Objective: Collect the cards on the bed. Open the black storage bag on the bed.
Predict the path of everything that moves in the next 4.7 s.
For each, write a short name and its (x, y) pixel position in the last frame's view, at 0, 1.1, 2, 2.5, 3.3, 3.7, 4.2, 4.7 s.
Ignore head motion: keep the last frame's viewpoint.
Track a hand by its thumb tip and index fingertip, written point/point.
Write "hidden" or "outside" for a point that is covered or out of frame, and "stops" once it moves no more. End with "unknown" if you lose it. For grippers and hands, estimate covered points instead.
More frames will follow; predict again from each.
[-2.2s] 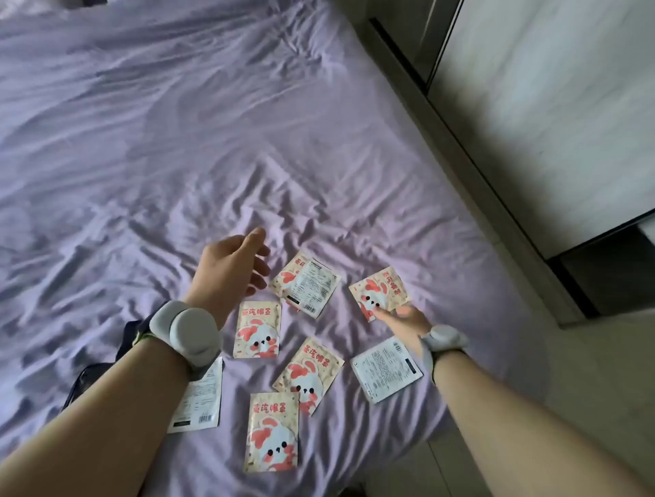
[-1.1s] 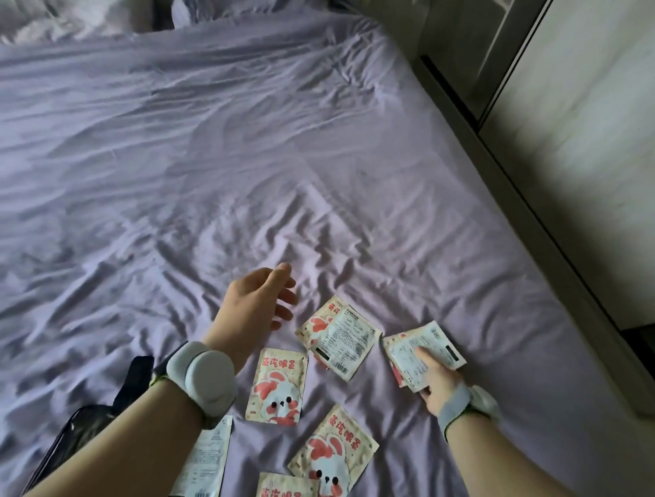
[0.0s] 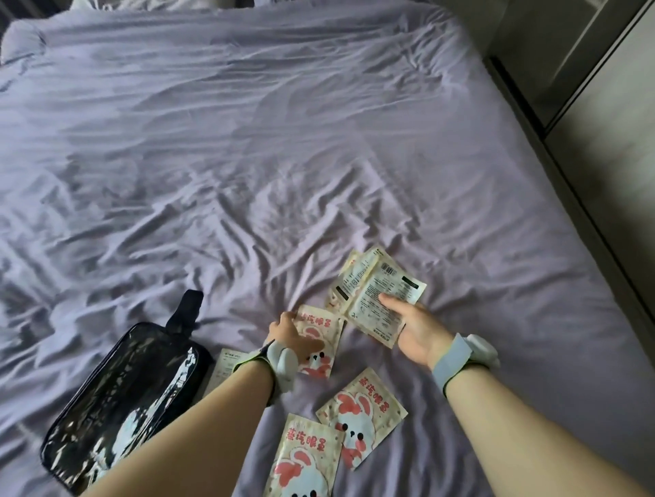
black zippered storage bag: (125, 402) (125, 402) (125, 402) (125, 402) (125, 402) (125, 402) (125, 402) (109, 372)
card packet with white printed back: (386, 301) (347, 279) (377, 269) (383, 272) (388, 255) (350, 250) (292, 234) (246, 245)
overlapping pair of card packets: (355, 281) (308, 259) (339, 242) (343, 244) (347, 225) hidden hidden hidden
card packet with white printed back: (225, 371) (247, 388) (326, 238) (330, 238) hidden hidden hidden hidden
pink rabbit card packet: (304, 461) (304, 461) (299, 467) (363, 401) hidden hidden hidden hidden
left hand: (320, 343)/(293, 318) (245, 369)/(239, 349) (278, 434)/(272, 435) (350, 391)/(349, 383) (321, 256)/(335, 244) (345, 228)/(338, 233) (230, 306)/(193, 290) (150, 337)/(149, 328)
right hand: (378, 298)/(371, 292) (344, 277)/(335, 269) (371, 266)/(361, 256) (377, 270)/(366, 261) (380, 253)/(372, 245) (341, 245)/(354, 230) (287, 233)/(286, 223) (245, 245)/(246, 238)

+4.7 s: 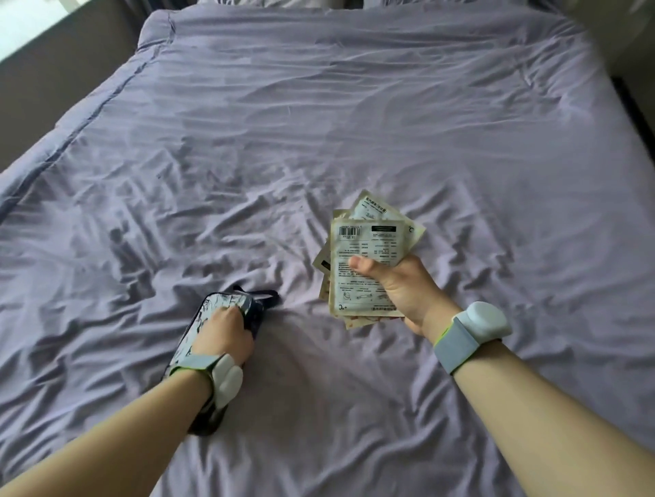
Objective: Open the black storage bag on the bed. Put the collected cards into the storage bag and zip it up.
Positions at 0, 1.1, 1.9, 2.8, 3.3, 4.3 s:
black zippered storage bag: (213, 354) (376, 279) (362, 243) (336, 243) (321, 260) (377, 241)
card packet with white printed back: (368, 268) (418, 341) (418, 341) (400, 341) (399, 307) hidden
left hand: (240, 324)/(238, 314) (388, 234)/(365, 248) (348, 172)/(343, 198) (319, 237)/(321, 222) (312, 261)/(315, 243) (360, 274)/(363, 245)
right hand: (353, 261)/(350, 252) (401, 226)/(400, 208) (379, 283)/(374, 275) (393, 333)/(414, 335) (387, 300)/(391, 304) (360, 235)/(356, 242)

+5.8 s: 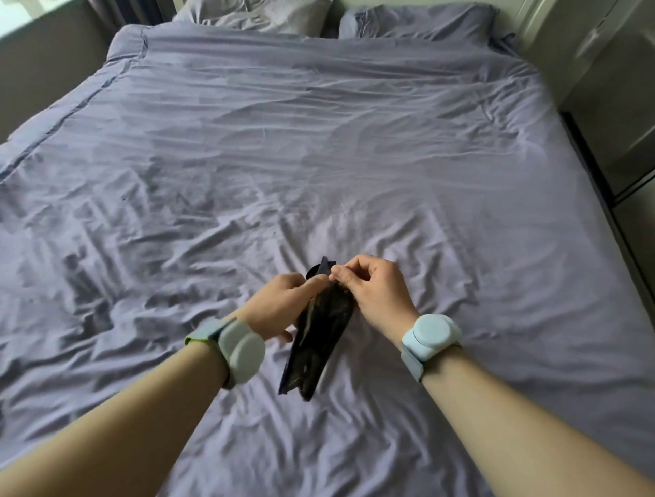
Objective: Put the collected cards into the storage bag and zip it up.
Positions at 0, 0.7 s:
black zippered storage bag: (317, 330) (335, 357)
left hand: (326, 289)/(316, 307) (332, 362)/(321, 364)
right hand: (332, 270)/(336, 283) (383, 299)/(386, 318)

